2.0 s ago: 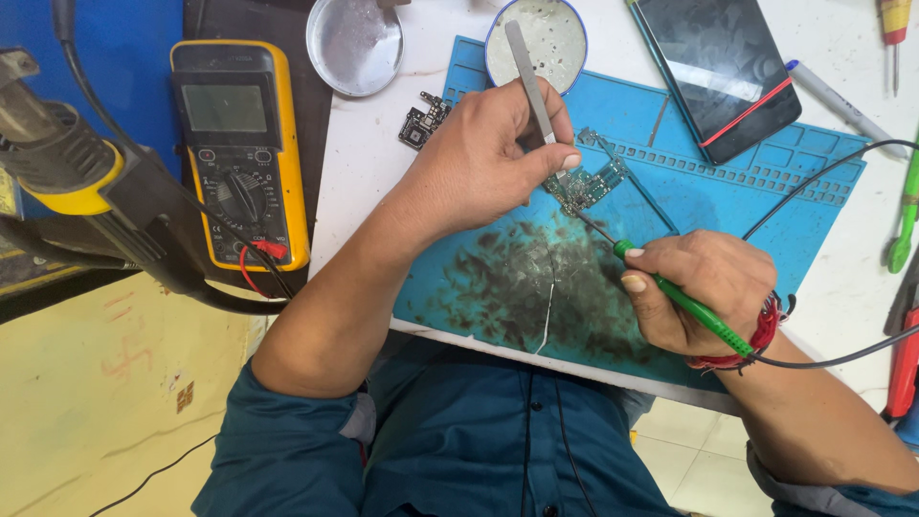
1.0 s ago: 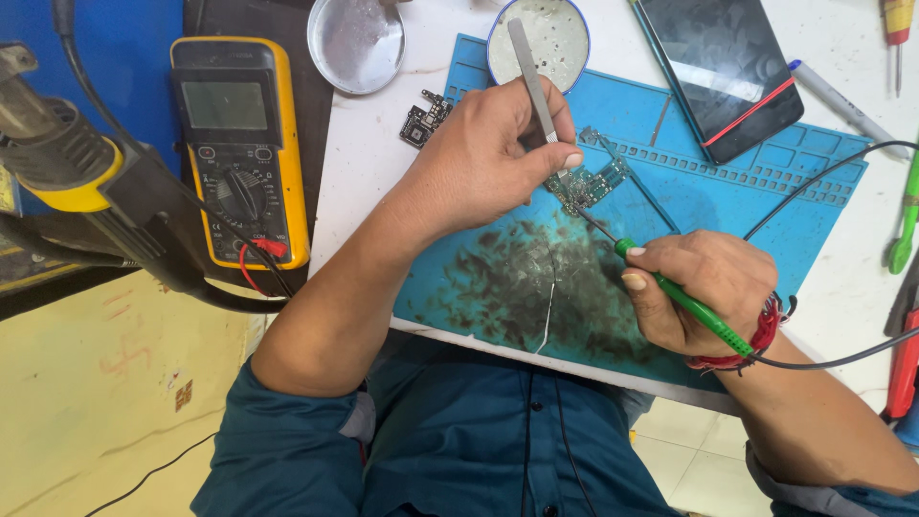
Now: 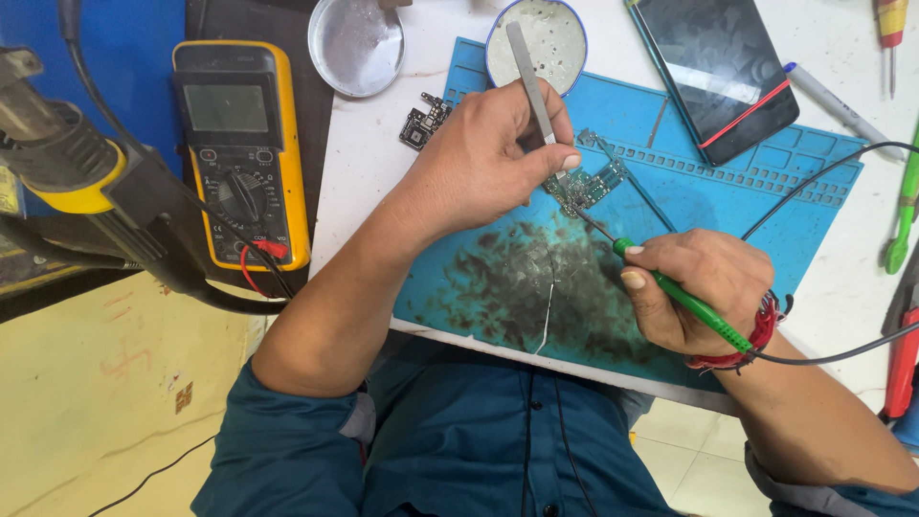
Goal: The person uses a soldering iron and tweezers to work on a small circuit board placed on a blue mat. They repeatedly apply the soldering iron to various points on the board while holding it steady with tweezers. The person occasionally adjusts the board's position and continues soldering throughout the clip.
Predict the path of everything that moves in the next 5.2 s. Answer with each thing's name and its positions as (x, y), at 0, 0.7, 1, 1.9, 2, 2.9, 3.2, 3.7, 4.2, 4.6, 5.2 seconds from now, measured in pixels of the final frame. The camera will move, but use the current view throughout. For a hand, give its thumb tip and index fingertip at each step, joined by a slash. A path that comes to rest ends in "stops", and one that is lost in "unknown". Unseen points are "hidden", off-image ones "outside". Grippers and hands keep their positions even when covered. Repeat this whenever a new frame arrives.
green soldering iron: (669, 287) (644, 215) (649, 225) (600, 216) (597, 217) (642, 193) (659, 220) (690, 236) (663, 195) (647, 231) (700, 207)
metal tweezers: (534, 90) (530, 94) (507, 84) (430, 44) (428, 46) (430, 49) (444, 58) (435, 49) (438, 51) (453, 61) (535, 102)
green circuit board with long thin arm: (590, 185) (585, 188) (576, 180) (562, 195) (558, 195) (583, 214) (581, 241) (626, 151) (611, 140) (591, 186) (589, 198)
left hand: (573, 154)/(558, 143) (570, 155)/(554, 142) (553, 122)/(535, 112) (495, 43)/(476, 51) (494, 46)/(476, 54) (503, 51)/(486, 55) (516, 61)/(497, 73) (503, 52)/(486, 62) (508, 54)/(492, 69) (525, 68)/(509, 74) (589, 142)/(574, 135)
right hand: (628, 257)/(643, 254) (609, 236)/(626, 191) (601, 240)/(629, 198) (588, 220)/(578, 193) (588, 220)/(576, 196) (579, 247)/(621, 175) (599, 240)/(642, 207) (651, 212)/(679, 215) (639, 201)/(640, 166) (597, 236)/(615, 202) (678, 230)/(714, 177)

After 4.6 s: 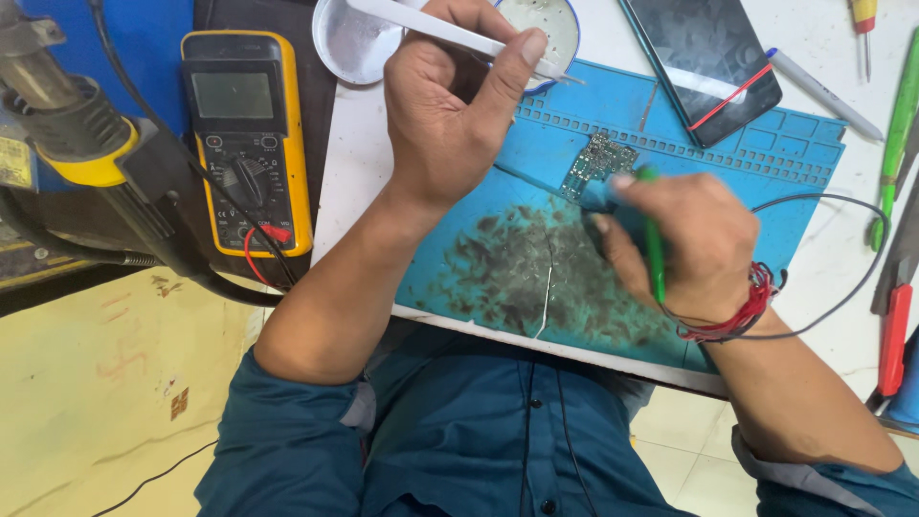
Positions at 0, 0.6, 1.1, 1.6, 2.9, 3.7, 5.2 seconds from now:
green soldering iron: (650, 208) (701, 183) (718, 210) (714, 218) (709, 218) (644, 193) (639, 189)
metal tweezers: (467, 39) (542, 84) (542, 82) (546, 84) (545, 84) (504, 62) (464, 164)
green circuit board with long thin arm: (596, 165) (594, 177) (594, 177) (598, 175) (596, 175) (584, 181) (579, 188)
left hand: (535, 44)/(519, 52) (594, 121)/(579, 116) (590, 122)/(579, 114) (592, 124)/(579, 115) (592, 126)/(579, 119) (560, 72)/(541, 86) (452, 174)/(427, 178)
right hand: (601, 216)/(619, 179) (680, 205)/(713, 155) (681, 191)/(701, 194) (675, 197)/(693, 203) (672, 198)/(690, 203) (584, 223)/(617, 158) (577, 234)/(617, 162)

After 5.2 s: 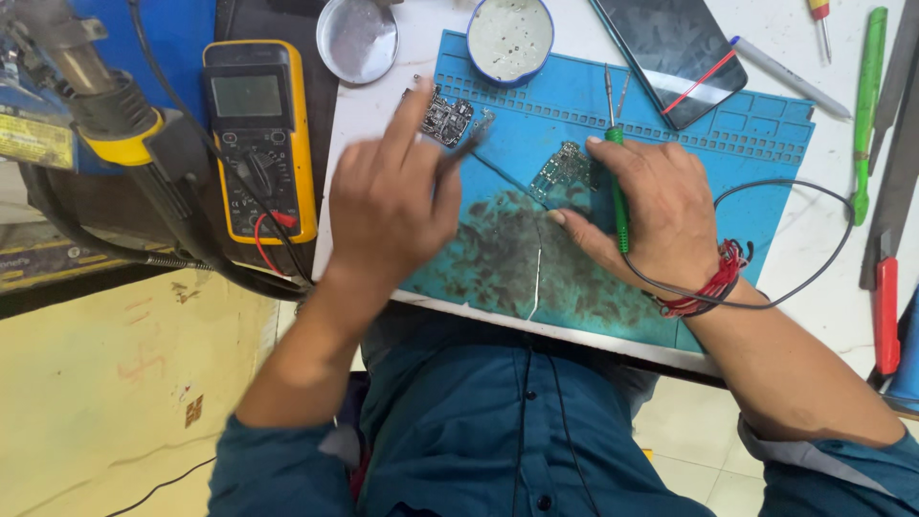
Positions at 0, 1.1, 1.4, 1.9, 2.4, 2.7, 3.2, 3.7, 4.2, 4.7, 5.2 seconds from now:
green soldering iron: (617, 169) (610, 177) (608, 179) (622, 185) (692, 184) (672, 216) (658, 189) (635, 168) (681, 198) stops
metal tweezers: (457, 155) (440, 232) (418, 263) (440, 256) (495, 104) (494, 108) (520, 121) (512, 116) (519, 116) (525, 120) (524, 124)
green circuit board with long thin arm: (563, 172) (564, 176) (562, 177) (557, 188) (562, 182) (557, 176) (569, 170) (572, 159) stops
left hand: (447, 164)/(424, 169) (455, 226)/(453, 220) (451, 254)/(447, 242) (501, 255)/(488, 222) (552, 123)/(542, 126) (556, 120)/(545, 127) (572, 131)/(561, 131) (568, 123)/(558, 127) (569, 119)/(555, 124) (570, 119)/(558, 127) (568, 123)/(552, 133)
right hand: (565, 217)/(594, 145) (560, 227)/(591, 148) (555, 225)/(587, 152) (579, 212)/(605, 146) (656, 166)/(667, 160) (638, 191)/(654, 191) (616, 191)/(629, 159) (608, 192)/(635, 134) (644, 178)/(663, 183) stops

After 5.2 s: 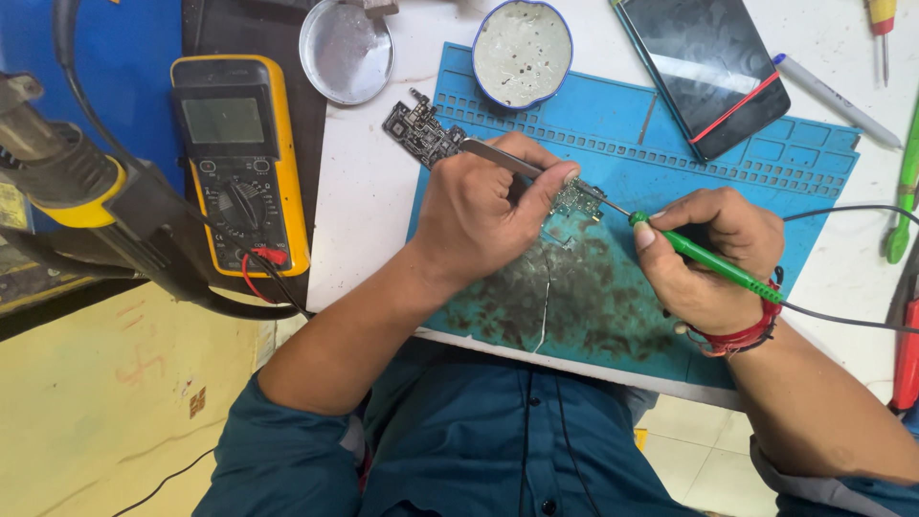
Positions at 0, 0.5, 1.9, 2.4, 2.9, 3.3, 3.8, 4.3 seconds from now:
green soldering iron: (685, 247) (680, 249) (678, 251) (679, 250) (679, 250) (685, 235) (699, 229) (658, 218)
metal tweezers: (520, 167) (512, 161) (511, 157) (511, 156) (511, 155) (510, 151) (519, 113) (523, 86)
green circuit board with long thin arm: (574, 204) (571, 210) (569, 210) (570, 209) (569, 209) (570, 207) (567, 230) (573, 213)
left hand: (569, 170)/(551, 177) (564, 169)/(549, 178) (566, 168)/(551, 180) (565, 166)/(550, 178) (566, 166)/(550, 179) (563, 165)/(545, 175) (584, 146)/(568, 137) (575, 124)/(558, 109)
right hand: (643, 224)/(664, 224) (639, 228)/(656, 229) (637, 228)/(655, 229) (639, 227)/(657, 227) (638, 227)/(657, 226) (649, 215)/(669, 214) (662, 211)/(678, 189) (603, 239)/(631, 186)

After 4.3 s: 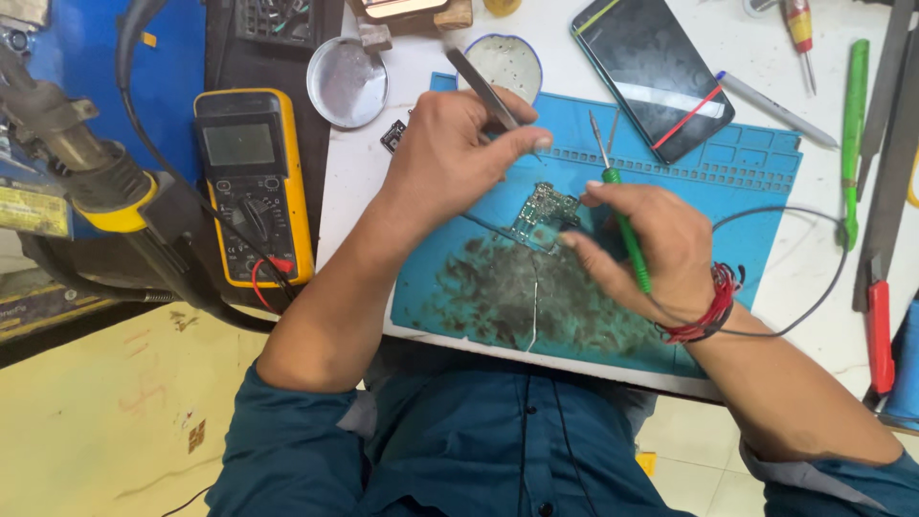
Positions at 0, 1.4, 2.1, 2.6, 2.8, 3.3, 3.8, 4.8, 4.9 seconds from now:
green soldering iron: (622, 215) (652, 251) stops
metal tweezers: (497, 106) (514, 118) (519, 125) stops
left hand: (542, 136)/(529, 125) (556, 156)/(545, 159) (560, 166)/(546, 164) stops
right hand: (577, 238)/(596, 188) (616, 233)/(634, 229) stops

